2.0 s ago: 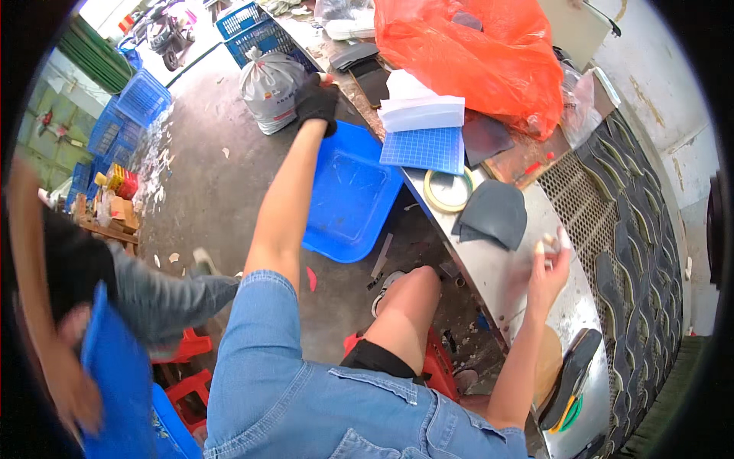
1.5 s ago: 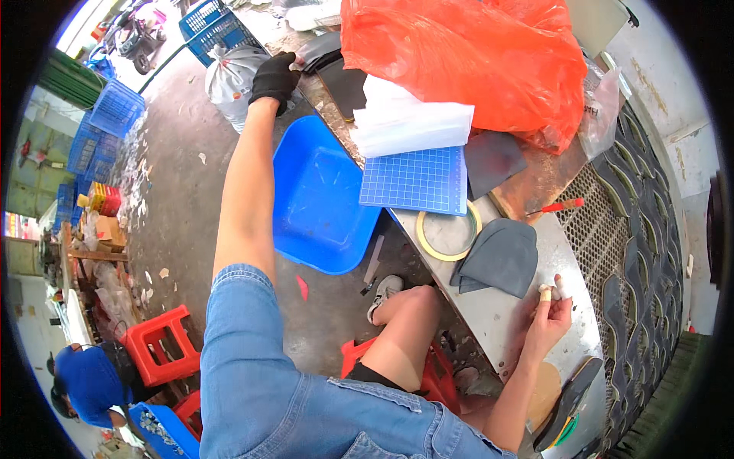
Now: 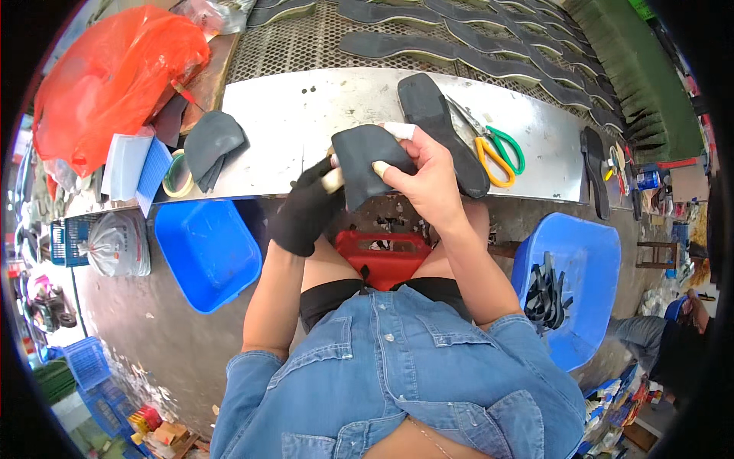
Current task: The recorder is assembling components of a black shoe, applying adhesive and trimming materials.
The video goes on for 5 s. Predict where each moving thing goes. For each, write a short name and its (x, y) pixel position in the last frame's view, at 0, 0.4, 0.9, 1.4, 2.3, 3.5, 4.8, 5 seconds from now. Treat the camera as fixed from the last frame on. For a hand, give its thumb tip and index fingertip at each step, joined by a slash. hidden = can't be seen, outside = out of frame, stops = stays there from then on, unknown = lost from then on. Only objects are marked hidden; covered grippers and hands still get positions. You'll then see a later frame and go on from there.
dark leather toe cover piece: (369, 161) (363, 145) (368, 116) (336, 131) (384, 115) (381, 115) (424, 106) (433, 95)
black sole with printed cream underside: (442, 129) (442, 129) (497, 140) (447, 193) (413, 194) (408, 198) (434, 189) (441, 179)
left hand: (326, 169)/(352, 158) (345, 152)/(356, 148) (366, 145)/(354, 127) (317, 128)/(337, 116) (298, 149)/(366, 123) (314, 153)/(364, 129) (404, 196)/(399, 164) (405, 188)/(405, 167)
right hand: (381, 167)/(381, 135) (405, 159)/(416, 124) (511, 174)/(478, 147) (460, 201)/(455, 166) (433, 203)/(421, 184) (429, 205)/(418, 187) (464, 190)/(459, 167) (488, 235)/(464, 190)

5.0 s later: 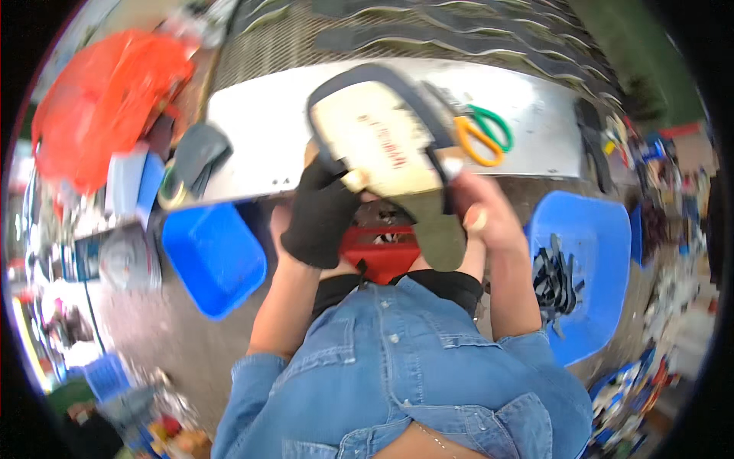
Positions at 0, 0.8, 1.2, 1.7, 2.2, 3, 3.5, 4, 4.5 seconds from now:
dark leather toe cover piece: (365, 78) (570, 102) hidden hidden hidden hidden hidden hidden (582, 100)
black sole with printed cream underside: (397, 163) (584, 128) (569, 107) hidden hidden hidden hidden hidden (597, 117)
fanned stack of gray leather pieces: (200, 155) (200, 155) (200, 155) (192, 158) (160, 190) (146, 302) (105, 263) hidden hidden
neat stack of dark leather pieces: hidden hidden (93, 213) (93, 213) (93, 213) (92, 215) (78, 216) (228, 134) (241, 132)
left hand: (359, 177)/(361, 156) (219, 205)/(221, 196) (178, 211)/(169, 213) (200, 187)/(179, 185) (161, 203)/(150, 195) (147, 314)/(148, 309) (103, 278)/(105, 275) (107, 227)/(104, 222) (249, 163)/(247, 143)
right hand: (451, 215)/(424, 170) (579, 165)/(599, 145) (568, 105)/(583, 95) (203, 148)/(216, 123) (166, 174)/(159, 164) (98, 224)/(89, 220) (73, 218)/(75, 210) (225, 175)/(217, 152) (600, 149)/(619, 139)

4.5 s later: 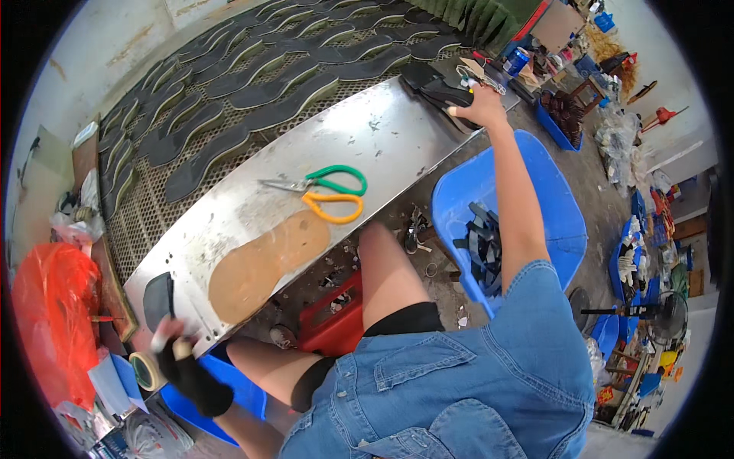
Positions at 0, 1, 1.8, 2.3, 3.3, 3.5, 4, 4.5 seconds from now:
dark leather toe cover piece: (420, 76) (417, 138) (394, 79) (426, 75) hidden hidden hidden hidden
black sole with printed cream underside: (437, 87) (423, 205) (419, 107) (444, 87) (448, 99) stops
neat stack of dark leather pieces: (158, 301) (158, 301) (158, 301) (157, 291) (148, 329) (147, 326) (152, 331) (152, 331)
black wedge sole: hidden hidden hidden hidden (119, 188) (127, 198) (206, 257) (207, 263)
left hand: (176, 339)/(166, 321) (428, 166)/(415, 158) (347, 182)/(333, 166) (182, 314)/(158, 296) (165, 339)/(140, 338) (162, 337)/(140, 337) (104, 279)/(96, 275) (84, 255)/(84, 252)
right hand: (463, 107)/(476, 84) (467, 169)/(462, 153) (435, 154)/(436, 121) (467, 118)/(467, 88) (127, 188)/(117, 172) (139, 192)/(128, 169) (248, 247)/(213, 220) unknown

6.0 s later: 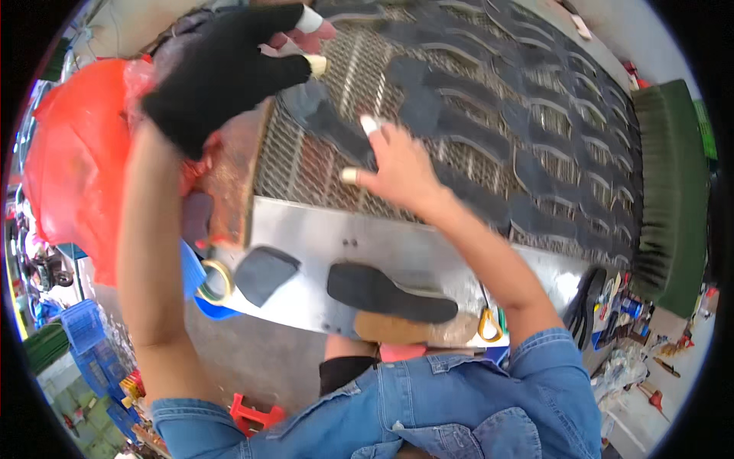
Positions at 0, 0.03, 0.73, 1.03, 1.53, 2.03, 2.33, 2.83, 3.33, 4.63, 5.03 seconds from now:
black wedge sole: (328, 120) (322, 137) stops
long dark leather strip: hidden hidden hidden hidden (503, 368) (520, 377) (482, 386) (449, 387) (429, 384) (423, 389) (428, 381)
left hand: (285, 78)/(298, 41) (296, 121)/(323, 79) (396, 454)/(406, 433) (433, 437)/(441, 418) (418, 379)/(423, 365) (460, 378)/(464, 371) (487, 377)/(491, 370) (450, 379)/(452, 372) (441, 393)/(440, 380) (392, 416)/(394, 411) (401, 396)/(426, 381)
right hand: (348, 175)/(363, 132) (360, 178)/(373, 133) (494, 372)/(506, 364) (511, 377)/(509, 378) (506, 362)/(506, 361) (517, 384)/(519, 378) (473, 398)/(475, 392) (443, 400)/(444, 393) (450, 398)/(457, 392) (432, 388)/(427, 377) (459, 378)/(448, 367)

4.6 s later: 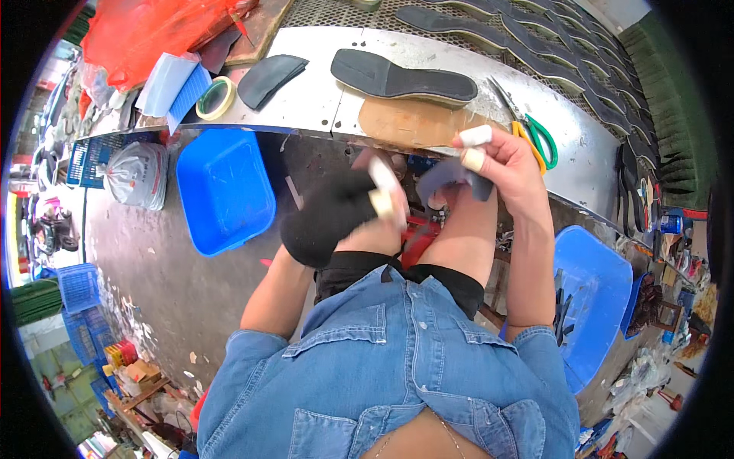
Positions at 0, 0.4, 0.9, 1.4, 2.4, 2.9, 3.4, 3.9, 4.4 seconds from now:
black wedge sole: (401, 79) (401, 79) (401, 79) (426, 92) (576, 205) (463, 268) (466, 266) (492, 249) (479, 230)
long dark leather strip: (453, 174) (459, 151) (370, 146) (373, 134) (428, 115) (441, 114) (436, 114) (441, 104) (417, 95)
left hand: (404, 214)/(409, 218) (417, 143)/(456, 146) (361, 136)/(384, 136) (360, 132)/(376, 122) (425, 123)/(436, 119) (420, 118)/(446, 107) (421, 121)/(450, 110) (415, 105)/(445, 98) (425, 112)/(427, 99)
right hand: (467, 157)/(456, 145) (504, 156)/(484, 143) (474, 120)/(489, 92) (466, 102)/(470, 95) (519, 170)/(529, 148) (467, 192)/(481, 163) (466, 190)/(479, 161) (482, 177)/(495, 153) (496, 161)/(505, 133)

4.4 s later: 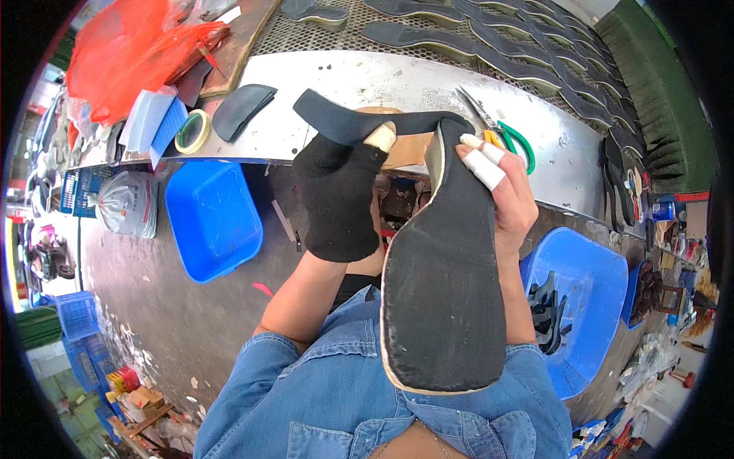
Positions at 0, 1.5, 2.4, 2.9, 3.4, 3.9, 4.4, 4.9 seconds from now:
black wedge sole: (447, 252) (460, 240) (437, 248) (458, 232) (415, 237) (403, 219) (351, 222) (376, 243)
long dark leather strip: (373, 120) (448, 156) (420, 173) (436, 148) (427, 148) (448, 107) (466, 117) (497, 121)
left hand: (381, 138)/(384, 123) (400, 200)/(420, 174) (388, 193)/(401, 170) (394, 200)/(403, 183) (398, 206)/(398, 162) (403, 160)/(415, 121) (418, 186)/(401, 147) (417, 188)/(425, 163)
right hand: (462, 179)/(468, 150) (471, 176)/(476, 145) (455, 178)/(462, 146) (458, 172)/(463, 141) (457, 169)/(462, 138) (459, 167)/(454, 127) (478, 176)/(427, 156) (519, 134)/(520, 125)

